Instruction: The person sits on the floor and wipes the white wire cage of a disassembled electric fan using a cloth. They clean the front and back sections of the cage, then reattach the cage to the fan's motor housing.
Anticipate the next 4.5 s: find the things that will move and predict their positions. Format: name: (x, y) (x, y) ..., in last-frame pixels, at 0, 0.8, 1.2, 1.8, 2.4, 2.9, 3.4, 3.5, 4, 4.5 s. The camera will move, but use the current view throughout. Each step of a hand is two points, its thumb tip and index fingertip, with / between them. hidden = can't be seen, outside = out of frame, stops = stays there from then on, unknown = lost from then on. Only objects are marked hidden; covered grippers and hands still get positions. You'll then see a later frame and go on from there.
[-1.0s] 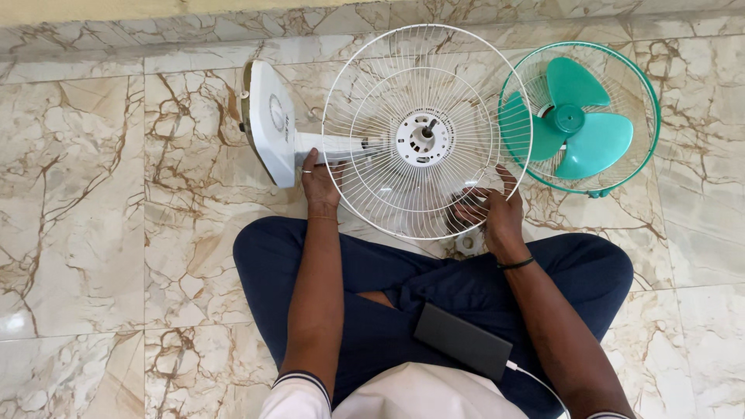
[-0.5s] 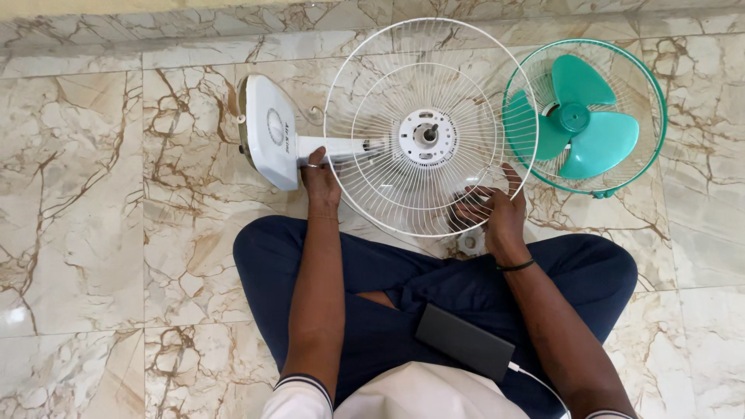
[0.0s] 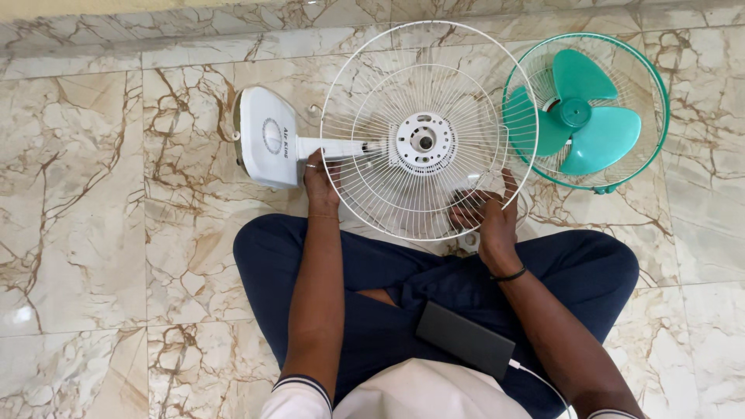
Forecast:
right hand: (488, 203)/(504, 171) (491, 194)/(505, 170) (502, 187)/(513, 159) (492, 200)/(506, 169) (493, 200)/(505, 171) (491, 190)/(505, 172) (434, 179)/(440, 140) (427, 181)/(434, 133) (425, 175)/(431, 131) (427, 174)/(431, 131)

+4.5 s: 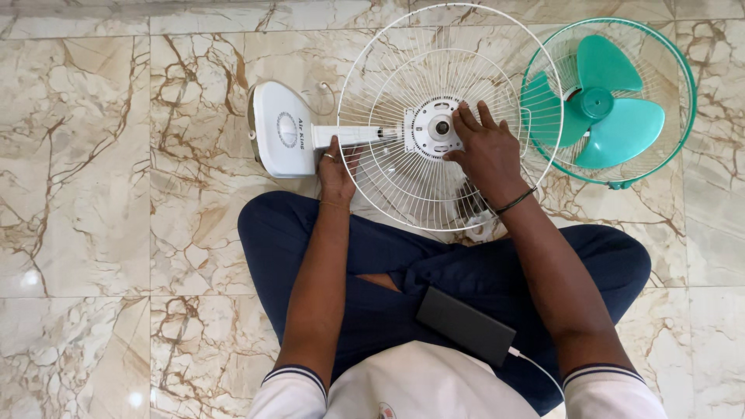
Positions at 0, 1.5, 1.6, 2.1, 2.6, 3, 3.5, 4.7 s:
white wire fan cage: (445, 123) (444, 124) (445, 123) (443, 122) (443, 115) stops
right hand: (447, 160)/(454, 115) (449, 158)/(453, 117) (448, 157)/(454, 117) (447, 157)/(454, 113) (564, 103)/(599, 69) (552, 115)/(542, 114) (449, 149)/(453, 141) (445, 156)/(449, 139)

